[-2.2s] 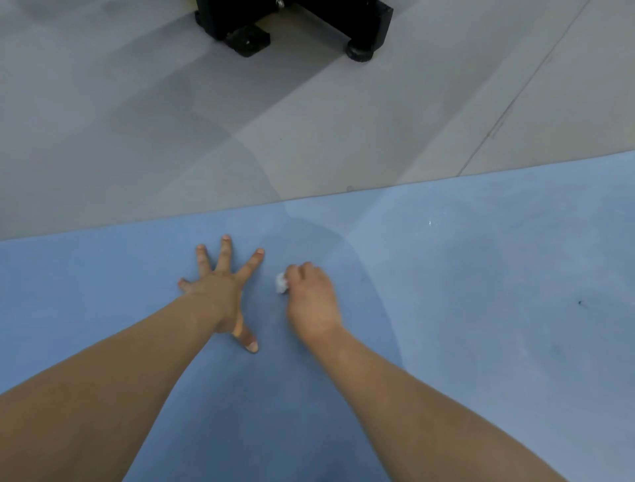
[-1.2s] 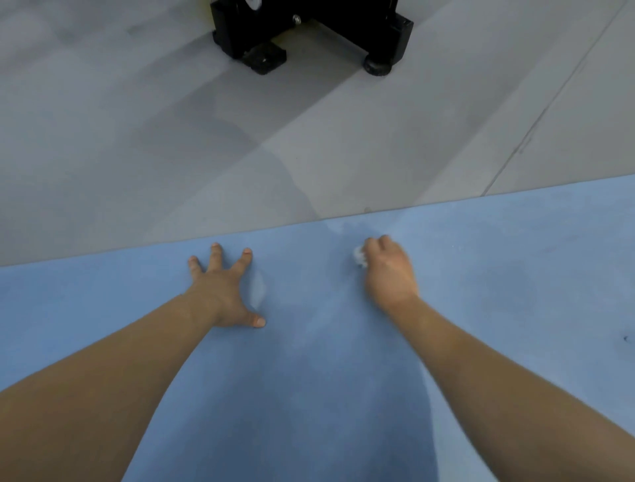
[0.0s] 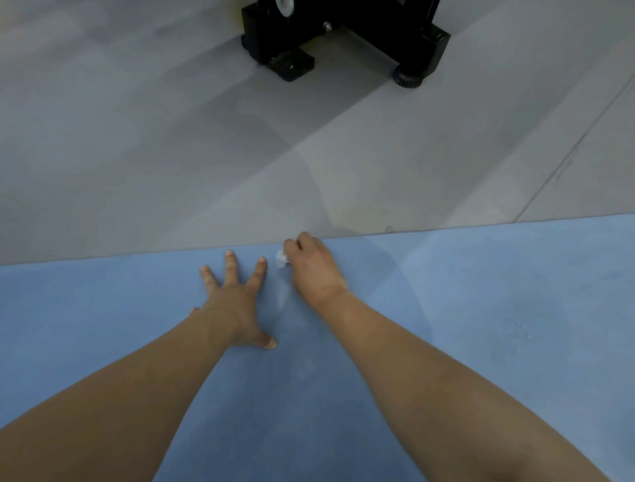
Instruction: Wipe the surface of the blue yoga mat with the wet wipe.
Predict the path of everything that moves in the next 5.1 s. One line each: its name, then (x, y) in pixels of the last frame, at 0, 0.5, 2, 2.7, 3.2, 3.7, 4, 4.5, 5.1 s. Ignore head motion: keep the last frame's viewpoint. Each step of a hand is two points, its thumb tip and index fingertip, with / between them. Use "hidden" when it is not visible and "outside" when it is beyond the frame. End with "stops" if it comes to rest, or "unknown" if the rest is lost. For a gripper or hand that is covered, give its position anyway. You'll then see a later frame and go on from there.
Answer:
crumpled white wet wipe: (282, 259) (290, 266) (351, 309) (386, 345) (411, 355) (527, 337) (422, 379) (424, 387) (428, 419)
left hand: (279, 349)/(264, 257) (280, 348)/(265, 257) (275, 349)/(311, 301) (391, 444)/(372, 338) (392, 444)/(413, 392) (421, 448)/(417, 361) (421, 455)/(416, 361) (392, 464)/(414, 362) (378, 464)/(406, 371)
right hand: (306, 266)/(296, 255) (308, 282)/(304, 265) (369, 316)/(362, 312) (402, 354)/(395, 352) (429, 370)/(416, 364) (549, 354)/(535, 346) (429, 394)/(422, 393) (442, 403)/(431, 395) (442, 441)/(435, 433)

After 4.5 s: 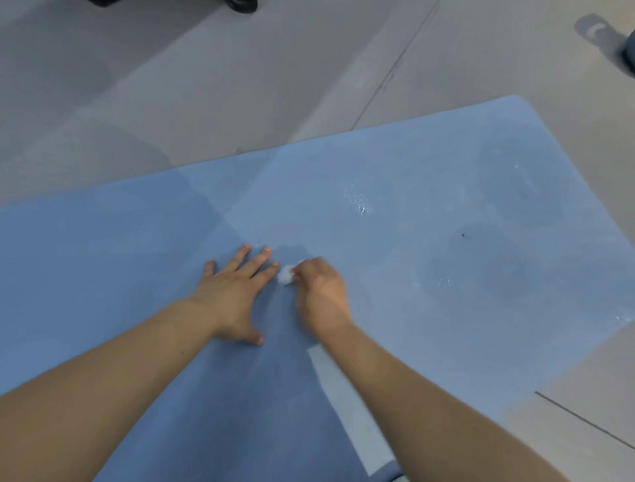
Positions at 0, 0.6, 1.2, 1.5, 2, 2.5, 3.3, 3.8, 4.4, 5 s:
crumpled white wet wipe: (287, 274) (291, 297) (317, 308) (298, 337) (260, 405) (313, 386) (270, 476) (362, 418) (415, 412) (450, 406)
left hand: (265, 339)/(275, 257) (255, 344)/(270, 266) (245, 377)/(263, 281) (246, 376)/(276, 312) (254, 423)/(271, 319) (248, 427)/(273, 320) outside/(306, 367) (290, 456)/(306, 371) (301, 430)/(360, 393) (322, 422)/(350, 391)
right hand: (301, 281)/(295, 280) (303, 309)/(299, 306) (330, 318)/(322, 314) (317, 340)/(306, 336) (271, 420)/(264, 420) (321, 394)/(317, 392) outside (372, 439)/(362, 424) (431, 430)/(423, 425) (463, 418)/(456, 415)

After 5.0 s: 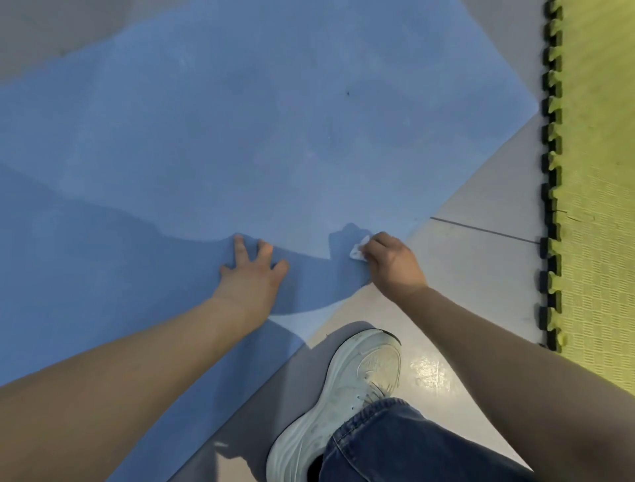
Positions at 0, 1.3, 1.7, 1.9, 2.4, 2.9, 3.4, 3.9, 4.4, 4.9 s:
crumpled white wet wipe: (359, 249) (317, 204) (293, 156) (296, 158) (344, 183) (341, 200) (373, 181) (357, 228) (351, 264) (384, 196)
left hand: (247, 294)/(269, 264) (308, 227)/(297, 205) (321, 212)/(298, 201) (328, 195)/(304, 185) (341, 202)/(307, 165) (315, 262)/(311, 183) (317, 264)/(315, 180) (317, 261)/(320, 179) (320, 260)/(320, 180) (321, 237)/(304, 162)
right hand: (371, 254)/(365, 254) (320, 189)/(310, 187) (300, 151)/(296, 150) (302, 150)/(297, 148) (352, 170)/(346, 176) (355, 199)/(353, 202) (386, 185)/(380, 184) (371, 232)/(367, 226) (359, 265)/(361, 263) (392, 198)/(388, 198)

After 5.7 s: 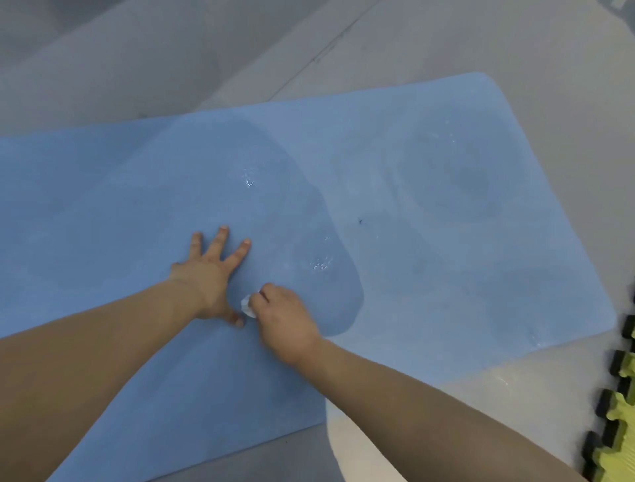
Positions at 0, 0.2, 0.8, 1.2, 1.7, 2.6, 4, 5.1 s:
crumpled white wet wipe: (248, 306) (309, 263) (285, 261) (269, 250) (342, 196) (339, 185) (299, 196) (216, 184)
left hand: (247, 326)/(249, 236) (234, 308)/(250, 235) (233, 310)/(228, 216) (224, 279)/(229, 216) (221, 281)/(220, 196) (210, 248)/(220, 199) (215, 241)/(214, 171) (180, 223)/(196, 144)
right hand: (263, 311)/(260, 309) (326, 270)/(319, 267) (302, 266)/(296, 264) (284, 260)/(279, 255) (353, 204)/(349, 202) (347, 192)/(344, 192) (292, 206)/(302, 205) (224, 188)/(222, 193)

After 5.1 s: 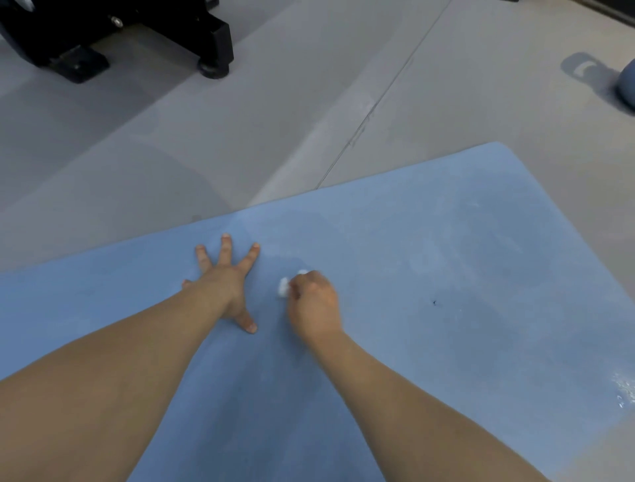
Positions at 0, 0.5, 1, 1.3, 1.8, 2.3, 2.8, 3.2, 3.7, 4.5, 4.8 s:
crumpled white wet wipe: (287, 285) (378, 252) (305, 264) (348, 248) (258, 266) (305, 229) (351, 206) (250, 222) (250, 206) (276, 213) (382, 187)
left hand: (257, 336)/(258, 244) (257, 335)/(258, 245) (257, 334)/(257, 244) (257, 333)/(257, 244) (257, 336)/(257, 246) (261, 323)/(239, 239) (261, 297)/(225, 222) stops
right hand: (296, 289)/(293, 294) (389, 258)/(388, 258) (313, 267)/(319, 269) (345, 251)/(351, 252) (265, 281)/(257, 270) (311, 247)/(305, 244) (363, 221)/(358, 214) (265, 240)/(258, 233) (261, 223)/(254, 211) (295, 232)/(284, 225) (396, 199)/(387, 196)

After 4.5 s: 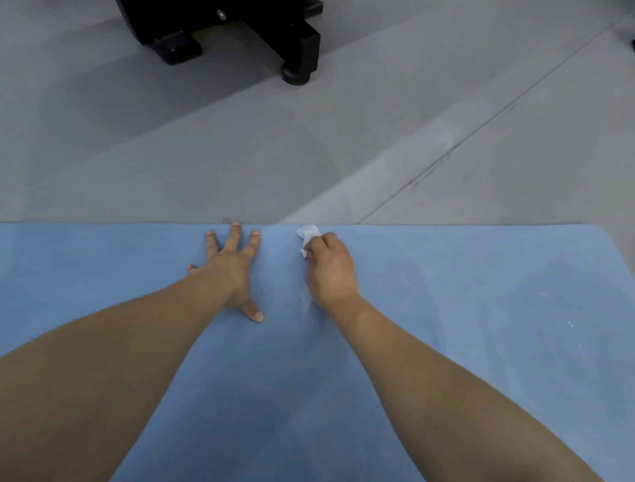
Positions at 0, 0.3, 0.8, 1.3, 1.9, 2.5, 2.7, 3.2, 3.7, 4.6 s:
crumpled white wet wipe: (308, 237) (434, 240) (359, 283) (412, 298) (459, 316) (479, 359) (367, 401) (451, 408) (520, 431) outside
left hand: (264, 325)/(257, 232) (261, 321)/(256, 233) (369, 398)/(355, 302) (362, 398)/(355, 302) (363, 400)/(358, 305) (365, 398)/(387, 339) (357, 415)/(387, 344) (346, 424)/(387, 344) (345, 424)/(386, 343) (358, 445)/(408, 367)
right hand: (321, 263)/(312, 251) (447, 258)/(437, 251) (368, 298)/(365, 290) (417, 316)/(409, 309) (455, 335)/(449, 331) (476, 374)/(470, 367) (367, 431)/(366, 420) (450, 425)/(445, 415) (518, 451)/(515, 444) outside

